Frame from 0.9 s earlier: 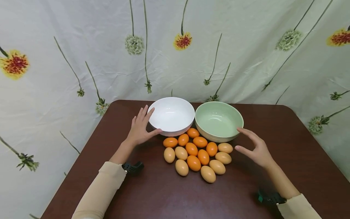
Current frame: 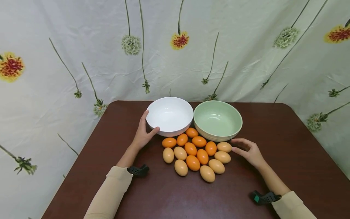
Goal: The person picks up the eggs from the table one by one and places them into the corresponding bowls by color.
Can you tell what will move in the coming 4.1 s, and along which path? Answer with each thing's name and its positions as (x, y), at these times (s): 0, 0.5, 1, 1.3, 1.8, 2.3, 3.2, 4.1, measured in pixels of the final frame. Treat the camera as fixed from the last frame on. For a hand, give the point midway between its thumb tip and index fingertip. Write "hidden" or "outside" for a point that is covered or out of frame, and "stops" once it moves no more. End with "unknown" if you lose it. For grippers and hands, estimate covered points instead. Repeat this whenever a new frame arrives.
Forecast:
light tan egg: (224, 147) (224, 147) (224, 147) (225, 147) (228, 145) (228, 143) (220, 132) (201, 119)
right hand: (226, 144) (221, 146) (219, 147) (220, 146) (223, 144) (223, 142) (216, 132) (197, 118)

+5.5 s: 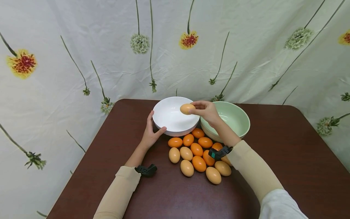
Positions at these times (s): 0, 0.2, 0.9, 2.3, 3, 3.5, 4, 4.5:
light tan egg: (188, 109) (185, 108) (178, 108) (175, 122) (176, 123) stops
right hand: (183, 107) (181, 107) (172, 106) (169, 119) (169, 121) (169, 119) (171, 116) (179, 115)

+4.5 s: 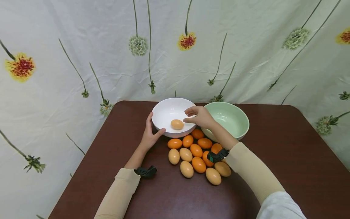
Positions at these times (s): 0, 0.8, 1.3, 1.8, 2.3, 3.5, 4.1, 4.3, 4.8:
light tan egg: hidden (229, 160) (229, 160) (229, 160) (229, 160) (229, 160) (230, 159) (230, 157) (228, 152)
right hand: (178, 116) (194, 124) (207, 133) (217, 143) (223, 151) (222, 157) (223, 157) (224, 156) (221, 151)

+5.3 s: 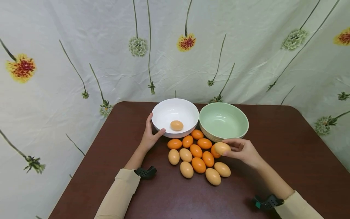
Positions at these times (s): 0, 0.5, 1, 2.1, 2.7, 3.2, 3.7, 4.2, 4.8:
light tan egg: (222, 148) (217, 143) (208, 134) (191, 120) (182, 118) (178, 117) (177, 121) (176, 125) (178, 127)
right hand: (216, 147) (210, 142) (202, 133) (185, 119) (176, 117) (171, 116) (169, 120) (170, 124) (171, 127)

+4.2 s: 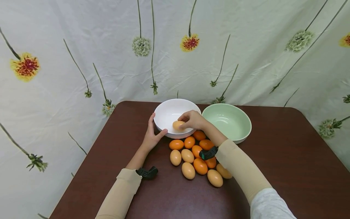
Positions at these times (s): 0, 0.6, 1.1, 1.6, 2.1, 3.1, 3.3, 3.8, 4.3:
right hand: (172, 124) (173, 127) (174, 128) (173, 125) (174, 119) (186, 126) (188, 129) (196, 138) (207, 148)

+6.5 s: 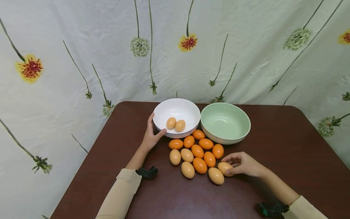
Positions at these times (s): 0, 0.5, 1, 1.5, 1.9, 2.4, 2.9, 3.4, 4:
light tan egg: (225, 169) (226, 168) (226, 162) (223, 155) (219, 150) (212, 142) (206, 134) (196, 128) (187, 122)
right hand: (217, 167) (217, 165) (217, 160) (214, 154) (210, 148) (204, 140) (197, 133) (187, 127) (178, 121)

